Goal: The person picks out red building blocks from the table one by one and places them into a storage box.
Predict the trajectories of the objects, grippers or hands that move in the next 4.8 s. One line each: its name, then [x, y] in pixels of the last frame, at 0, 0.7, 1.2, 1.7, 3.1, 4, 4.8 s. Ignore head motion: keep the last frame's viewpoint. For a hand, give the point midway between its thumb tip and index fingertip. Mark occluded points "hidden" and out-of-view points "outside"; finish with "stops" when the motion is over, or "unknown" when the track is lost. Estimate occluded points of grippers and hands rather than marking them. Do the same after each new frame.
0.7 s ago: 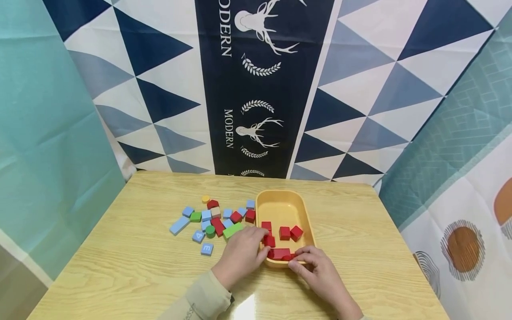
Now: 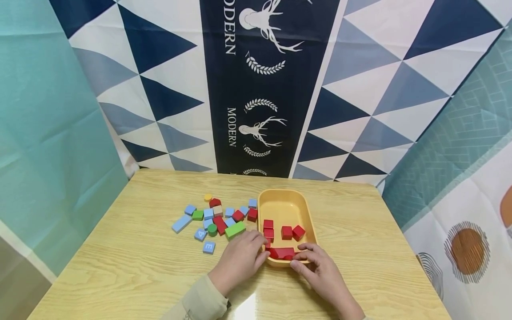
red cube block: [252, 215] [252, 215] [252, 215] [252, 215] [253, 215] hidden [275, 226]
left hand: [277, 248] [273, 250] [252, 246] [252, 217] [260, 217] [288, 213] [223, 207]

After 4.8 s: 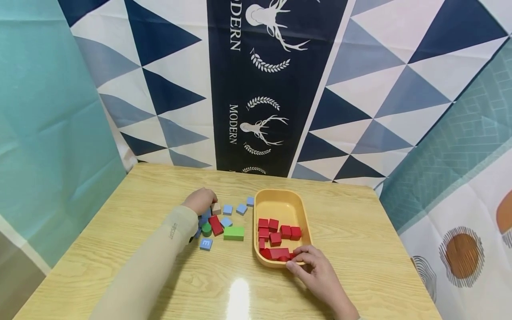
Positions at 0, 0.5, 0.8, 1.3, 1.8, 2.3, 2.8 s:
red house-shaped block: hidden hidden [212, 193] [264, 204] [286, 218] stops
left hand: [222, 204] [215, 205] [224, 195] [276, 204] [252, 193] [226, 224] [227, 232]

